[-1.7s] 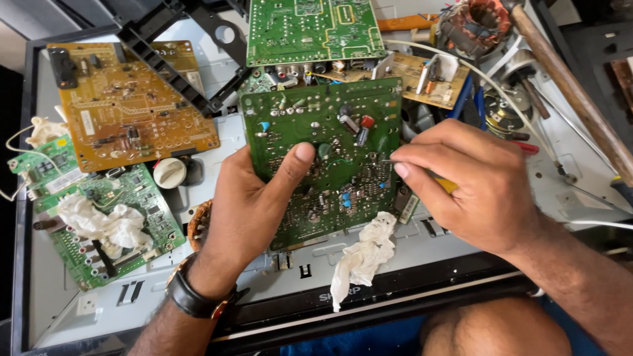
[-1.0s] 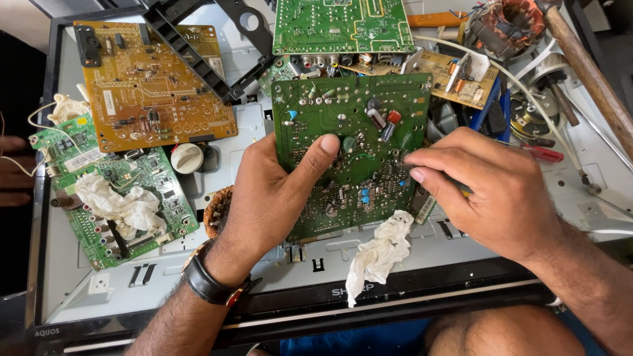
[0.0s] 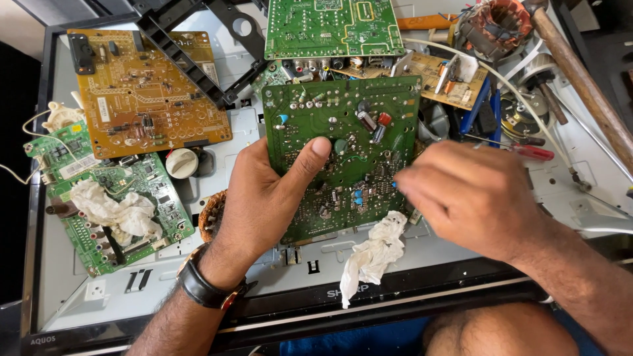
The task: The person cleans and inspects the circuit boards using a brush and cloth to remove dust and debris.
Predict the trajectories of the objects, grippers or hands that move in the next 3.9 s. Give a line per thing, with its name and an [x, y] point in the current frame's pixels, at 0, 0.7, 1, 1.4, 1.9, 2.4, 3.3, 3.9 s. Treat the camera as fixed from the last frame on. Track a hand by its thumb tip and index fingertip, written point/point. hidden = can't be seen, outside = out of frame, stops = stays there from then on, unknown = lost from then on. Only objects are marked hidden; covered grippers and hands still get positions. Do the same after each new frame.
dark green circuit board with red and blue capacitors: [342, 158] [331, 140] [310, 105] [362, 133] [304, 113] [302, 127] [311, 124] [311, 120]
thin metal scraping blade: hidden [426, 144] [420, 143] [417, 143] [443, 145] [412, 152] [485, 92] [381, 131]
left hand: [323, 144]/[329, 151] [304, 140]/[303, 156] [295, 135]/[291, 103] [310, 168]/[330, 121] [264, 108]/[268, 112] [270, 109]/[279, 114] [281, 109]/[289, 108] [283, 102]/[290, 88]
right hand: [401, 172]/[403, 175] [436, 142]/[439, 139] [426, 141]/[431, 139] [424, 145]/[430, 141] [438, 152]/[450, 140] [413, 166]/[415, 157] [480, 103]/[483, 85] [392, 115]/[397, 130]

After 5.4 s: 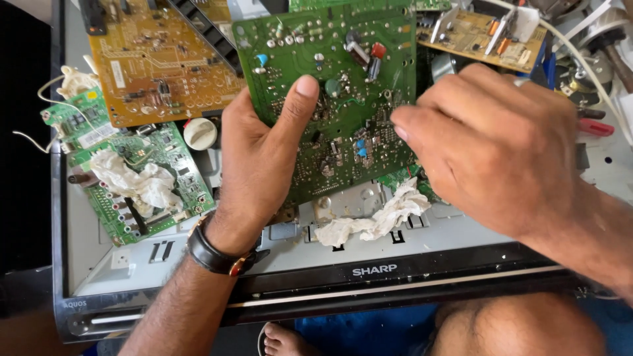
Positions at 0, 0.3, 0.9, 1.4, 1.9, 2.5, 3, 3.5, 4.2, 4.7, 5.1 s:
thin metal scraping blade: hidden [382, 98] [370, 124] [372, 124] [376, 124] [378, 134] [379, 135] [381, 135] hidden hidden hidden
right hand: [397, 101]/[407, 119] [417, 54]/[413, 97] [384, 103]/[389, 112] [383, 93]/[389, 118] [389, 105]/[394, 122] [387, 121]/[392, 129] [391, 120]/[400, 135] [391, 116]/[400, 131] [383, 128]/[390, 139] [387, 123]/[393, 132] [392, 114]/[394, 135]

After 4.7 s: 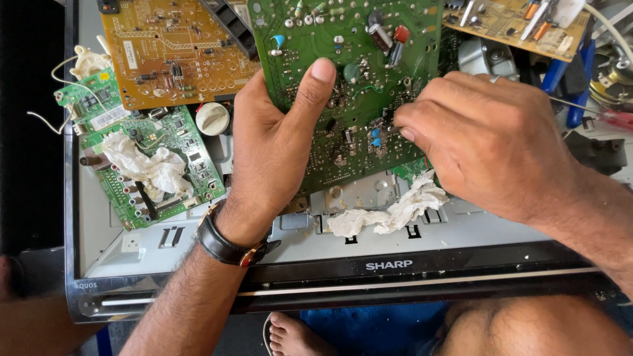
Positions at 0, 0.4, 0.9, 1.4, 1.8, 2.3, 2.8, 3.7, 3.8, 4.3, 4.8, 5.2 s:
right hand: [402, 115]/[408, 124] [408, 105]/[409, 127] [405, 114]/[401, 126] [408, 112]/[402, 131] [404, 111]/[402, 128] [403, 111]/[404, 130] [404, 110]/[404, 129] [406, 109]/[401, 132] [403, 113]/[398, 132] [407, 108]/[399, 127] [404, 111]/[405, 130] [408, 107]/[405, 131]

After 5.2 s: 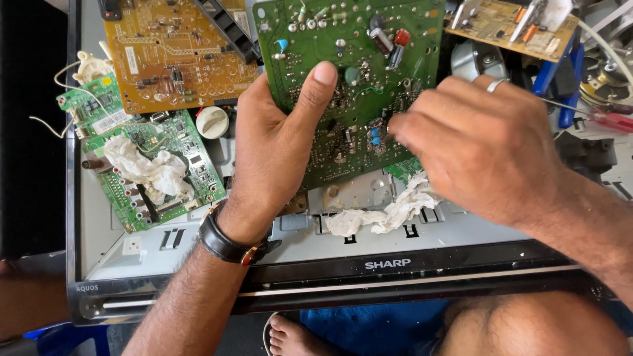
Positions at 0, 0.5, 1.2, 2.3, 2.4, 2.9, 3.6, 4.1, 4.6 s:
right hand: [406, 107]/[403, 130] [406, 104]/[402, 125] [406, 107]/[404, 123] [400, 111]/[398, 124] [401, 113]/[400, 129] [400, 109]/[401, 124] [397, 115]/[398, 129] [406, 119]/[413, 132] [406, 124]/[418, 141]

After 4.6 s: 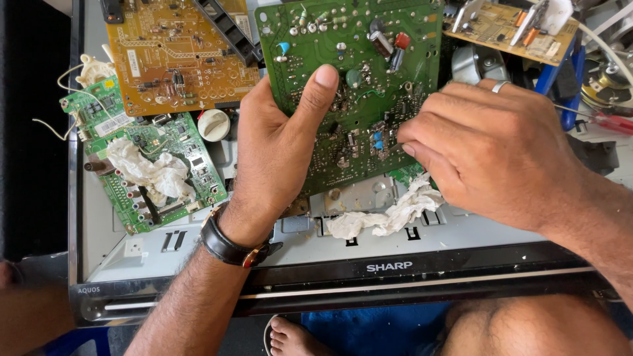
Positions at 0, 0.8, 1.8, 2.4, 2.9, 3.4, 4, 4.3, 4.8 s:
right hand: [404, 126]/[416, 142] [397, 122]/[417, 147] [401, 121]/[409, 143] [396, 138]/[407, 148] [400, 133]/[399, 143] [403, 131]/[414, 143] [400, 137]/[415, 149] [391, 147]/[408, 156] [401, 137]/[410, 147]

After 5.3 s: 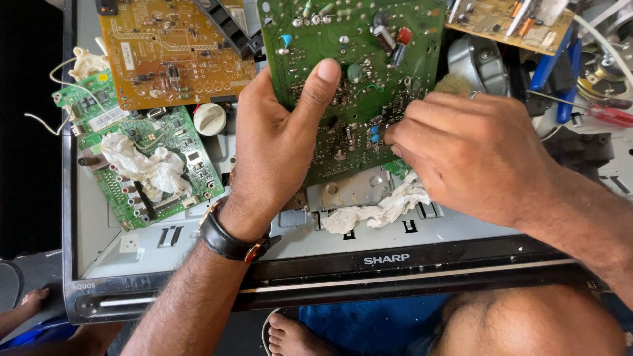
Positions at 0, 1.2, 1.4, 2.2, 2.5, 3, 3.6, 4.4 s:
long crumpled white tissue: [383, 209] [383, 209] [383, 209] [383, 209] [383, 209] [383, 209] [383, 209] [424, 79]
right hand: [397, 133]/[409, 147] [392, 130]/[403, 144] [399, 123]/[411, 142] [397, 126]/[410, 143] [394, 137]/[403, 148] [402, 121]/[409, 135] [395, 175]/[423, 175] [424, 102]/[419, 109]

